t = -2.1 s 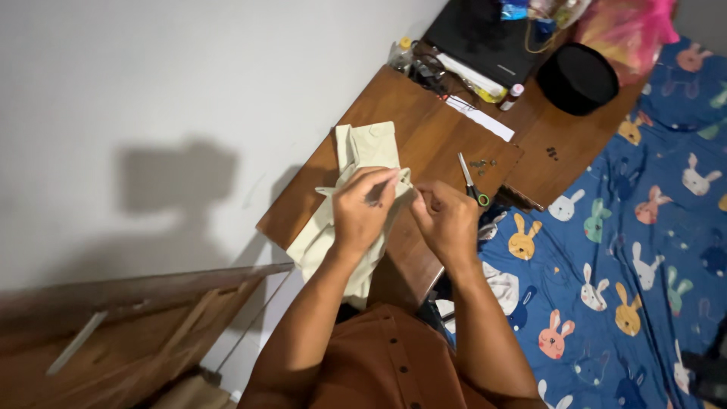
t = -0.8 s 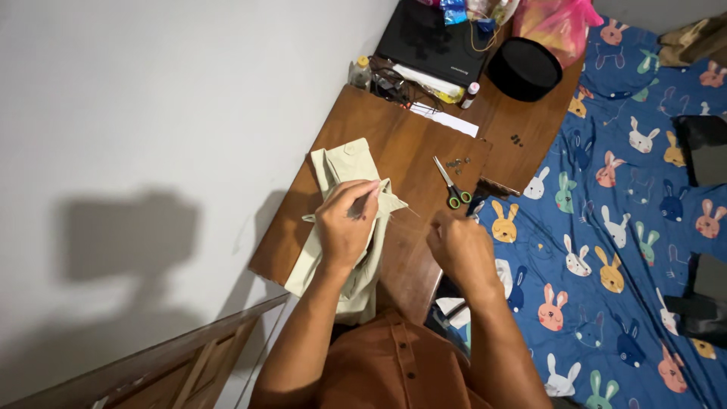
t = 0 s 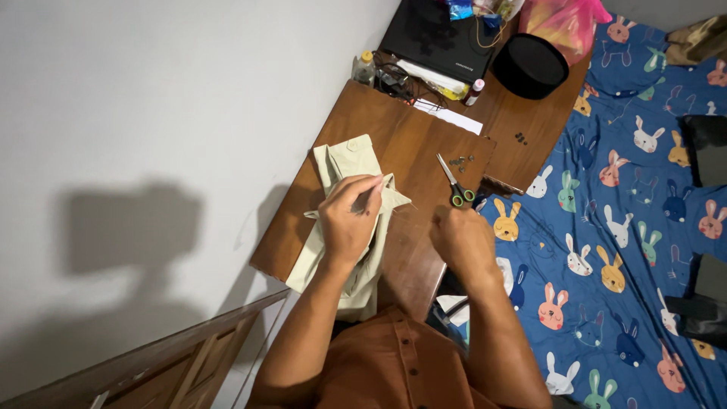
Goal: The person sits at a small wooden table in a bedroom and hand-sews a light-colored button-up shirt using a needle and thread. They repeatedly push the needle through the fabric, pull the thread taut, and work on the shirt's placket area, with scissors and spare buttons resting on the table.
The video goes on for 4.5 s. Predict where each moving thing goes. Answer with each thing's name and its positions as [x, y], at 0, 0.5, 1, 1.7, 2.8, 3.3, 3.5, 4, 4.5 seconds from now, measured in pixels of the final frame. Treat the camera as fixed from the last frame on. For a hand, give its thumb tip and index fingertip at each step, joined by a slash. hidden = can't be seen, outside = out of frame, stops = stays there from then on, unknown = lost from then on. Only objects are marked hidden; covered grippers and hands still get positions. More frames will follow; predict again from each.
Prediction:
sewing needle with thread: [427, 214] [393, 188] [424, 207] [417, 209] [431, 205] [397, 191] [400, 192] [406, 200] [401, 210]
left hand: [378, 185]/[377, 176] [385, 188]/[382, 179] [380, 184]/[378, 177] [374, 180]/[370, 171] [383, 182]/[382, 173] [389, 188]/[386, 177] [387, 190]/[385, 176] [379, 185]/[377, 174] [389, 194]/[390, 193]
right hand: [436, 219]/[440, 218] [393, 195]/[396, 184] [426, 214]/[434, 208] [430, 219]/[433, 212] [434, 215]/[442, 205] [396, 195]/[403, 191] [401, 196]/[406, 197] [413, 206]/[417, 209] [410, 212]/[416, 212]

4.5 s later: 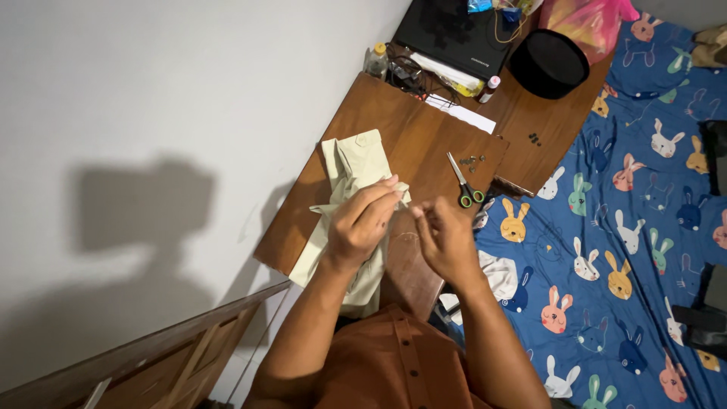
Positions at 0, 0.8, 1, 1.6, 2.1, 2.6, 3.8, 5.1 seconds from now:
sewing needle with thread: [408, 208] [402, 217] [399, 220] [398, 219] [404, 215] [426, 194] [404, 196] [407, 203]
left hand: [396, 192]/[398, 191] [394, 208]/[393, 210] [384, 202]/[395, 196] [379, 195]/[377, 191] [385, 190]/[377, 186] [386, 189]/[382, 184] [391, 196]/[387, 186] [394, 199]/[392, 188]
right hand: [417, 211]/[423, 211] [406, 226]/[412, 223] [403, 230]/[408, 226] [402, 232]/[406, 228] [409, 226]/[415, 226] [443, 200]/[436, 190] [412, 205]/[409, 194] [412, 208]/[411, 201]

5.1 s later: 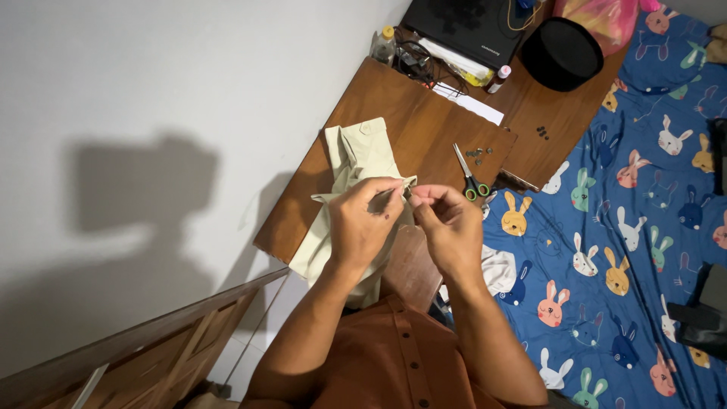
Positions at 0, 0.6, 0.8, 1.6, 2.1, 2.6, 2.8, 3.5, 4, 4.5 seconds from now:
sewing needle with thread: [410, 194] [412, 193] [410, 194] [412, 210] [419, 206] [419, 216] [420, 215] [401, 221] [423, 209] [438, 194]
left hand: [398, 190]/[396, 179] [406, 195]/[403, 186] [401, 195]/[399, 186] [400, 203]/[402, 194] [410, 211]/[412, 203] [413, 221]/[415, 209] [410, 221]/[412, 211] [392, 229]/[394, 219] [397, 216]/[396, 207] [388, 213]/[391, 205]
right hand: [416, 199]/[415, 192] [416, 197]/[416, 192] [415, 201]/[416, 195] [416, 215]/[428, 207] [425, 202]/[425, 203] [427, 203]/[426, 207] [426, 204]/[425, 208] [408, 206]/[406, 208] [473, 168]/[472, 170] [483, 166]/[477, 167]

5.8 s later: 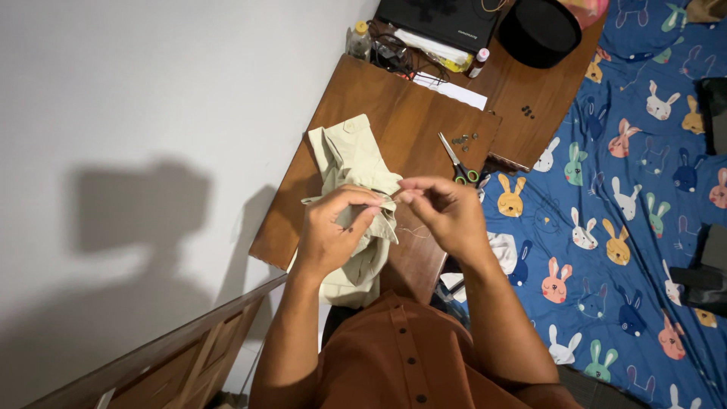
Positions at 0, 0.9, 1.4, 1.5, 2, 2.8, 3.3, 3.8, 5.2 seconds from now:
sewing needle with thread: [394, 197] [390, 198] [430, 181] [431, 184] [392, 204] [422, 183] [396, 196] [423, 193] [397, 200]
right hand: [407, 195]/[404, 183] [400, 202]/[398, 195] [467, 159]/[465, 149] [467, 159]/[466, 149] [398, 209]/[392, 187] [436, 171]/[437, 157] [407, 197]/[404, 169] [465, 161]/[469, 141] [406, 204]/[402, 191]

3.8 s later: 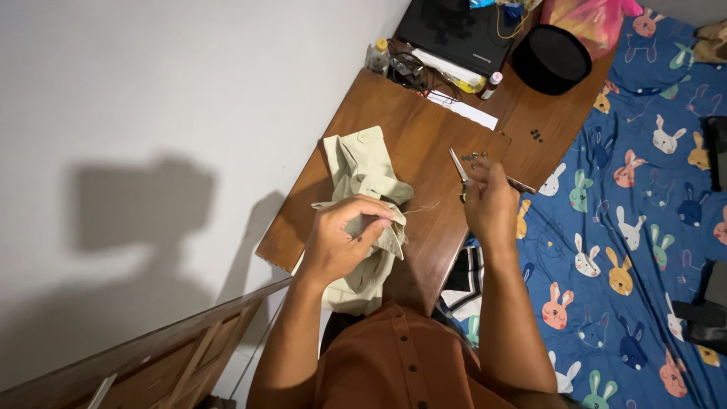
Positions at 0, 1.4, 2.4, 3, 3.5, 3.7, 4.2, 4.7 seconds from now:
sewing needle with thread: [429, 207] [405, 212] [418, 207] [410, 210] [427, 200] [424, 201] [418, 206] [417, 204]
right hand: [473, 178]/[478, 159] [413, 216]/[410, 203] [433, 202]/[424, 190] [417, 212]/[418, 211] [449, 188]/[453, 189] [443, 187]/[445, 189] [437, 194]/[436, 195] [437, 190]/[436, 191]

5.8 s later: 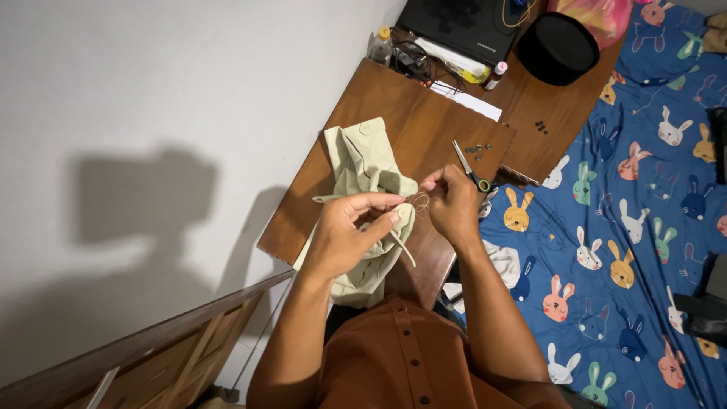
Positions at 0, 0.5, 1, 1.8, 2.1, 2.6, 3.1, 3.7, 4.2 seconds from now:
sewing needle with thread: [419, 199] [421, 198] [419, 201] [422, 200] [419, 196] [416, 202] [413, 197] [409, 199] [401, 199]
left hand: [396, 218]/[403, 200] [398, 225]/[405, 211] [390, 220]/[398, 205] [392, 221]/[403, 208] [408, 230]/[412, 188] [408, 233]/[414, 197] [402, 227]/[411, 186] [398, 223]/[394, 186] [398, 210]/[391, 194]
right hand: [431, 182]/[431, 185] [440, 182]/[438, 184] [435, 177]/[434, 181] [451, 176]/[444, 173] [445, 177]/[432, 184] [433, 184]/[425, 194] [422, 189]/[422, 189] [416, 192]/[415, 192] [407, 196]/[408, 196]

